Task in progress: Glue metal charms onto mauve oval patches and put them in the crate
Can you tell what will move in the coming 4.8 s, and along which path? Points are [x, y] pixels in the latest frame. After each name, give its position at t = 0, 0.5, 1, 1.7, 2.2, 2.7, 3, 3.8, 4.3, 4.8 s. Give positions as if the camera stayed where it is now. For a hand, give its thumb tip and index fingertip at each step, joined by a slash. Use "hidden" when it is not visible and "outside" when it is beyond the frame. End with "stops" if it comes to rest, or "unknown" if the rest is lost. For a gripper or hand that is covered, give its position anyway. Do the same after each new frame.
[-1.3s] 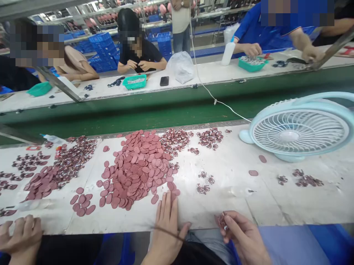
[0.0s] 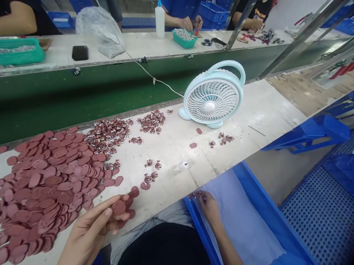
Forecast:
clear glue bottle: [180, 166] [180, 166] [180, 166] [175, 208] [178, 209] [180, 184] [180, 174] [184, 167] stops
mauve oval patch: [118, 208] [118, 212] [138, 220] [140, 222] [139, 221] [140, 221] [135, 221] [123, 227] [128, 225] [132, 226]
metal charm: [148, 179] [148, 179] [148, 179] [148, 179] [148, 179] [148, 179] [148, 179] [149, 180] [141, 218] [137, 220]
left hand: [115, 208]/[119, 196] [114, 210]/[117, 202] [130, 220]/[136, 209] [133, 227]/[137, 213] [133, 227]/[137, 212] [134, 226]/[138, 213] [130, 225]/[133, 213] [116, 228]/[122, 217] [122, 230]/[124, 219] [127, 231]/[128, 237]
right hand: [200, 192]/[201, 192] [199, 189]/[200, 191] [204, 174]/[183, 178] [156, 215]/[156, 202] [157, 216]/[156, 203] unknown

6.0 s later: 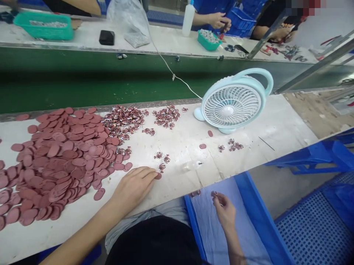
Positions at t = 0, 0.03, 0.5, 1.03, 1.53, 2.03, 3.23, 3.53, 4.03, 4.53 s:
clear glue bottle: [192, 166] [192, 166] [192, 166] [192, 166] [191, 169] [188, 201] [190, 185] [192, 165] [185, 163] [185, 163]
mauve oval patch: [214, 195] [212, 195] [203, 192] [203, 190] hidden hidden hidden hidden hidden hidden
metal charm: [213, 194] [212, 194] [203, 191] [203, 190] hidden hidden hidden hidden hidden hidden
mauve oval patch: hidden hidden hidden [141, 205] [150, 208] [150, 210] [147, 209] [138, 206] [133, 208] [142, 208]
metal charm: [162, 167] [162, 167] [162, 167] [162, 167] [162, 167] [162, 167] [162, 167] [162, 167] [161, 164] [172, 182]
left hand: [154, 180]/[160, 176] [155, 180]/[160, 176] [157, 185]/[164, 179] [138, 201]/[141, 196] [148, 209]/[150, 201] [148, 213]/[149, 202] [145, 212]/[147, 202] [136, 208]/[139, 199] [130, 210]/[135, 200] [139, 209]/[143, 200]
right hand: [214, 193]/[215, 194] [213, 193]/[214, 194] [202, 193]/[203, 190] [214, 188]/[212, 193] [194, 163]/[183, 166] [174, 205]/[173, 193] [192, 182]/[181, 179] [204, 160]/[191, 158] [166, 174]/[152, 170] [168, 186]/[170, 188]

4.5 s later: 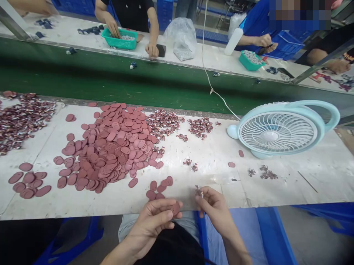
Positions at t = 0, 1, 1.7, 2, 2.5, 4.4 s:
mauve oval patch: [175, 209] [172, 209] [175, 209] [176, 209] [176, 212] [227, 214]
metal charm: [199, 193] [196, 193] [186, 212] [189, 209] [185, 218] [226, 212]
left hand: [175, 210]/[176, 202] [171, 212]/[173, 203] [174, 213]/[173, 204] [176, 217]/[175, 207] [177, 218]/[175, 206] [169, 195]/[166, 186]
right hand: [197, 196]/[197, 198] [199, 193]/[192, 183] [189, 219]/[187, 208] [187, 217]/[187, 199] [187, 220]/[185, 216] [230, 208]/[228, 207]

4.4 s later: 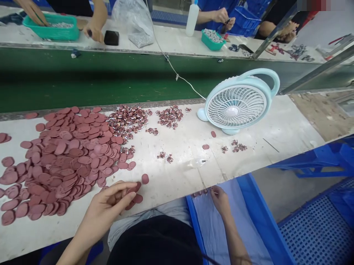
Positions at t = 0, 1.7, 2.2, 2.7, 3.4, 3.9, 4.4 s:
clear glue bottle: [195, 163] [187, 209] [185, 208] [188, 207] [201, 167] stops
mauve oval patch: [134, 188] [147, 211] [146, 210] [147, 210] [139, 206] [137, 208] [147, 211]
metal charm: [169, 158] [169, 158] [169, 158] [169, 158] [169, 158] [171, 182] [155, 208]
left hand: [137, 194]/[135, 186] [144, 213]/[147, 203] [143, 213]/[145, 203] [144, 211]/[147, 201] [135, 207]/[138, 199] [135, 209]/[137, 203] [146, 217]/[144, 208]
right hand: [214, 186]/[212, 186] [172, 212]/[173, 197] [168, 209]/[169, 196] [173, 210]/[171, 197] [178, 166]/[174, 166] [165, 184]/[166, 184] [152, 217]/[149, 210]

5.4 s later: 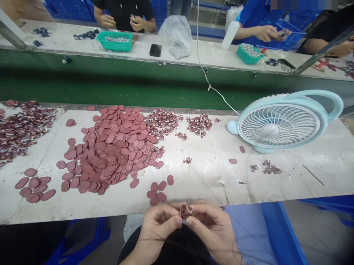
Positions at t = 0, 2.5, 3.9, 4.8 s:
mauve oval patch: [184, 212] [239, 208] [235, 207] hidden
metal charm: [188, 211] [241, 208] [237, 206] hidden
mauve oval patch: hidden [165, 207] [166, 207] [182, 213]
left hand: [183, 215]/[182, 223] [164, 208]/[164, 198] [166, 207]/[166, 198] [181, 212]/[183, 202]
right hand: [186, 221]/[186, 213] [236, 203]/[239, 202] [235, 199]/[238, 198] [236, 179]/[224, 177]

